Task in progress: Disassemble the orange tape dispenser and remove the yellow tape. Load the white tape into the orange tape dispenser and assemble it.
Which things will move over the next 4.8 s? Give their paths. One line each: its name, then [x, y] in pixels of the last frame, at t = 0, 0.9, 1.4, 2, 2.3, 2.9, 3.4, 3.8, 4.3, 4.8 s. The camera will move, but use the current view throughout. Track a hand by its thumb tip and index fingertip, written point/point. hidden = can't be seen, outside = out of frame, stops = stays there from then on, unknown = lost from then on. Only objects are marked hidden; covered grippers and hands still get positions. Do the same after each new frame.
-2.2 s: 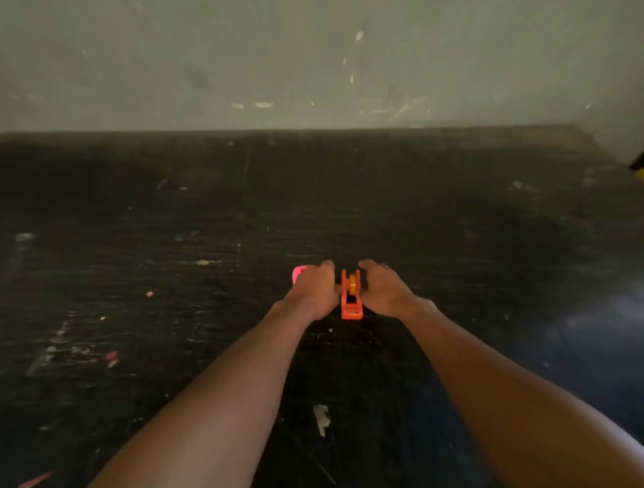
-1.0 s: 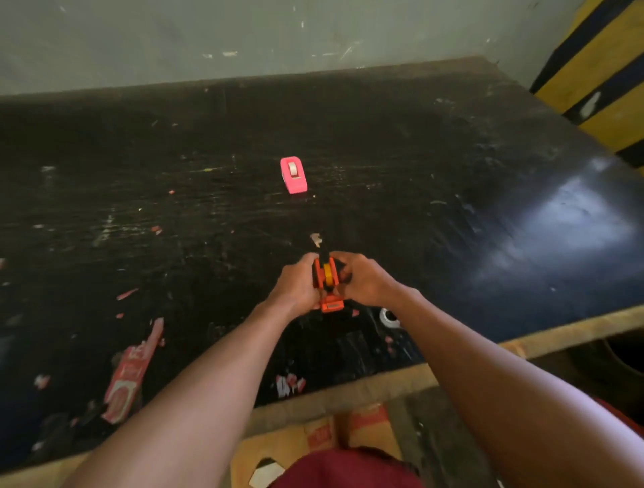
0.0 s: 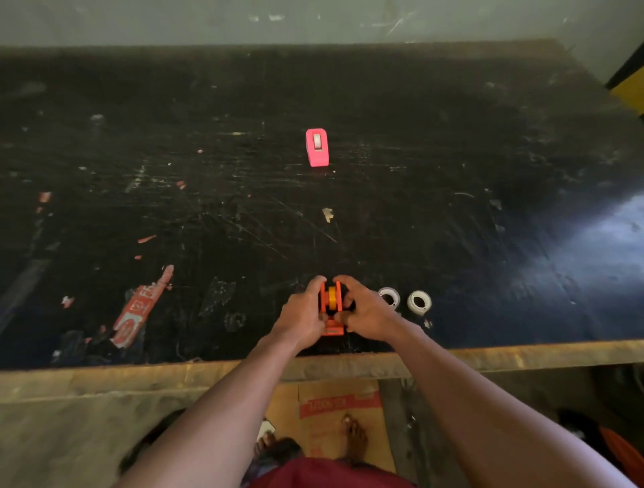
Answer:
orange tape dispenser body: [336, 311] [330, 311] [332, 312] [337, 316] [337, 316] [337, 316] [332, 309] [335, 292] [320, 272] [325, 278]
orange dispenser side panel: [323, 304] [279, 299] [266, 298] [283, 313] [283, 313] [283, 313] [283, 313] [283, 313] [283, 313] [282, 320]
yellow tape roll: [332, 298] [331, 296] [317, 303] [349, 277] [384, 302] [379, 309] stops
white tape roll: [388, 298] [388, 298] [388, 298] [383, 299] [417, 275] [356, 258] [309, 279] [309, 275] [311, 258] [321, 261]
left hand: [323, 316]/[323, 274] [334, 311]/[334, 279] [320, 310]/[317, 287] [353, 287]/[352, 259] [377, 310]/[382, 279] [356, 259]/[359, 269] [316, 267]/[309, 267] [313, 261]/[312, 268] [313, 240]/[319, 247] [306, 305]/[271, 275]
right hand: [337, 316]/[332, 278] [334, 312]/[329, 279] [338, 315]/[343, 275] [381, 310]/[381, 283] [415, 289]/[412, 265] [350, 272]/[357, 261] [333, 312]/[338, 267] [334, 299]/[343, 273] [322, 275]/[323, 234] [328, 280]/[331, 240]

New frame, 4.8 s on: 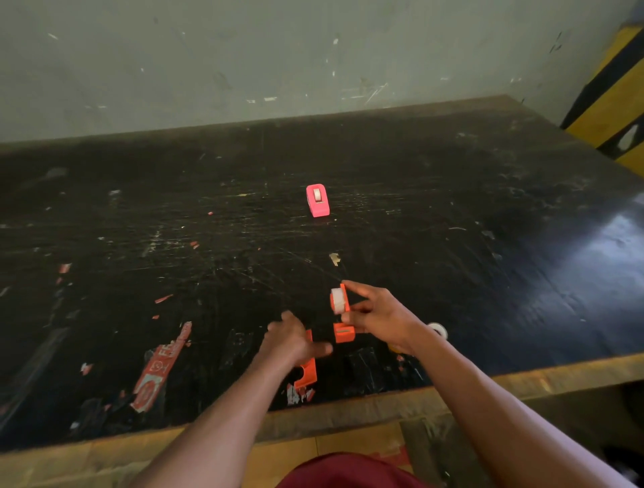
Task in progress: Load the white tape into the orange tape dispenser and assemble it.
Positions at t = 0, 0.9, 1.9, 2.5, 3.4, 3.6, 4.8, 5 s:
orange tape dispenser body: [344, 315] [334, 317] [332, 310] [322, 306] [314, 313] [312, 317] [355, 260] [362, 235]
orange dispenser side panel: [307, 362] [301, 323] [315, 308] [304, 304] [293, 312] [290, 314] [344, 249] [353, 223]
white tape roll: [338, 300] [327, 302] [325, 292] [316, 289] [310, 296] [309, 300] [350, 254] [356, 230]
left hand: [326, 346]/[287, 320] [312, 308]/[321, 305] [314, 303]/[320, 290] [316, 317]/[307, 281] [309, 323]/[302, 288] [307, 325]/[301, 287] [349, 269]/[337, 238] [356, 245]/[339, 219]
right hand: [346, 318]/[344, 280] [338, 320]/[331, 282] [335, 311]/[327, 288] [328, 309]/[313, 294] [325, 318]/[309, 293] [321, 323]/[305, 300] [363, 267]/[354, 260] [367, 246]/[358, 238]

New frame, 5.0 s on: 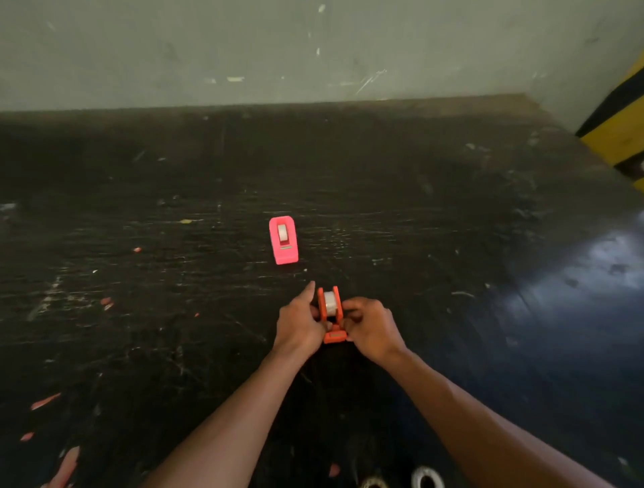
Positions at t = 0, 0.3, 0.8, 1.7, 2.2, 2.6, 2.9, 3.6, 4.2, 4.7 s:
orange tape dispenser body: [336, 318] [332, 256] [331, 243] stops
orange dispenser side panel: [323, 311] [320, 250] [320, 238] stops
white tape roll: [330, 303] [327, 241] [325, 228] stops
left hand: [329, 324]/[309, 278] [325, 257]/[310, 225] [320, 236]/[313, 214] [325, 240]/[320, 234] [322, 238]/[317, 235] stops
right hand: [344, 325]/[332, 312] [338, 258]/[330, 248] [337, 237]/[330, 217] [331, 236]/[325, 239] [332, 245]/[323, 239] [332, 247]/[324, 243] [332, 249]/[325, 247] [332, 255]/[326, 254] [323, 258]/[324, 257] [328, 247]/[332, 230]

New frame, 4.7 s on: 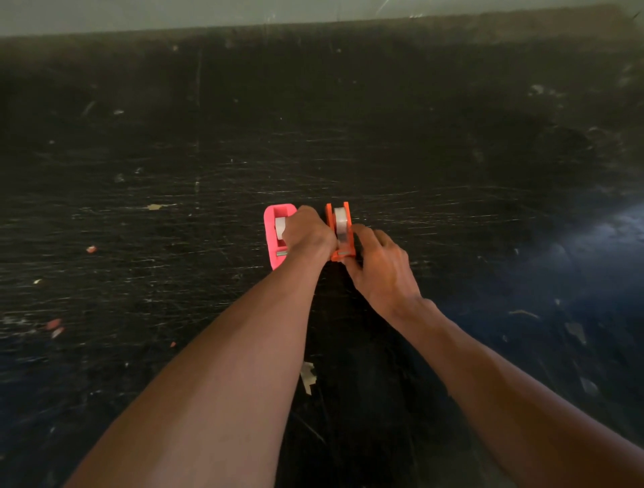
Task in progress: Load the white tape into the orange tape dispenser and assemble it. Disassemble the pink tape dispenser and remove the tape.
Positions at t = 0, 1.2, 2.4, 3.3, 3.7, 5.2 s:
pink tape dispenser: [279, 235] [279, 235] [281, 264] outside outside outside
white tape roll: [281, 227] [281, 227] [282, 251] outside outside outside
left hand: [330, 232]/[323, 228] [322, 237]/[322, 227] [273, 273]/[257, 226] outside outside outside
right hand: [344, 252]/[350, 226] [349, 262]/[347, 246] [298, 265]/[293, 247] outside outside outside

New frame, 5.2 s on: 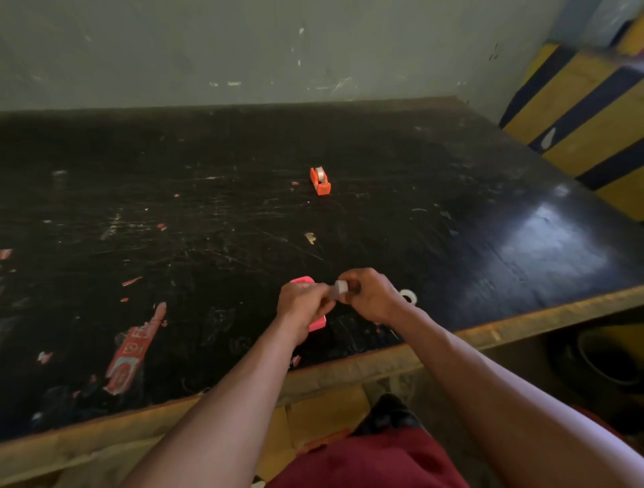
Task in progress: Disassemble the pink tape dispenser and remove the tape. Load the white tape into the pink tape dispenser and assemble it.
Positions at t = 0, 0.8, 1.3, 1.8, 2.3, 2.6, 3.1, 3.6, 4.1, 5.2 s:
white tape roll: [408, 297] [408, 297] [401, 285] [393, 272] [350, 269] [311, 264] [280, 279] [278, 279] [280, 285] [299, 274]
white tape roll: [341, 289] [352, 312] stops
small dark tape spool: [332, 292] [330, 286] [351, 280] [376, 279] [344, 270] [304, 265] [272, 280] [271, 281] [274, 286] [297, 275]
left hand: [333, 293]/[333, 291] [329, 285]/[327, 276] [353, 279]/[351, 273] [375, 279]/[377, 271] [342, 273]/[344, 265] [302, 267]/[305, 258] [272, 287]/[275, 273] [269, 289]/[277, 274] [273, 294]/[276, 280] [296, 281]/[301, 267]
right hand: [341, 294]/[336, 285] [348, 321]/[346, 295] [395, 300]/[396, 284] [400, 263]/[387, 265] [363, 273]/[345, 261] [324, 273]/[307, 257] [290, 291]/[276, 268] [288, 289]/[276, 267] [291, 297]/[277, 273] [308, 274]/[305, 270]

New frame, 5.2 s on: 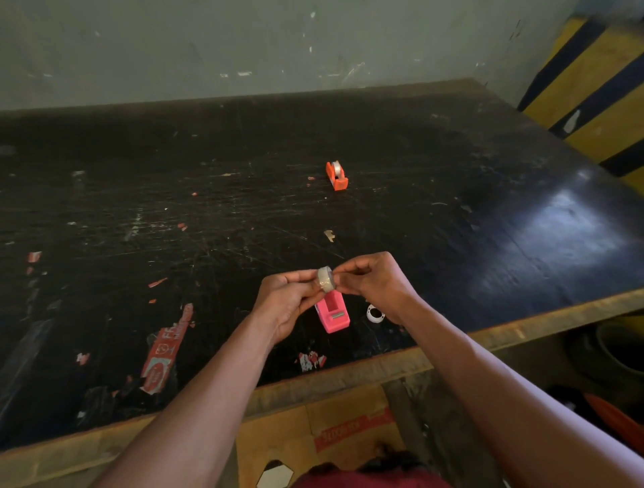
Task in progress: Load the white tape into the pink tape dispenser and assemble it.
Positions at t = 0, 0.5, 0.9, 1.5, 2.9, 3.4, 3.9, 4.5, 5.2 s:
white tape roll: [326, 279] [332, 282] [328, 291] [328, 291] [328, 295] [329, 295] [316, 257] [308, 210] [305, 176]
pink tape dispenser: [331, 308] [331, 308] [331, 308] [331, 308] [332, 302] [331, 301] [318, 264] [309, 214] [305, 179]
small dark tape spool: [324, 280] [330, 284] [328, 292] [328, 292] hidden hidden hidden hidden hidden
left hand: [323, 286]/[328, 272] [330, 287]/[327, 276] [329, 295]/[323, 284] [327, 292]/[318, 290] [323, 301]/[312, 294] [327, 298]/[314, 284] [317, 258]/[306, 246] [309, 209]/[303, 202] [301, 176]/[300, 170]
right hand: [335, 278]/[332, 275] [339, 282]/[337, 281] [333, 292]/[330, 290] [330, 291]/[330, 286] [331, 294]/[329, 279] [328, 293]/[329, 280] [316, 257]/[318, 244] [311, 208]/[309, 198] [311, 171]/[309, 160]

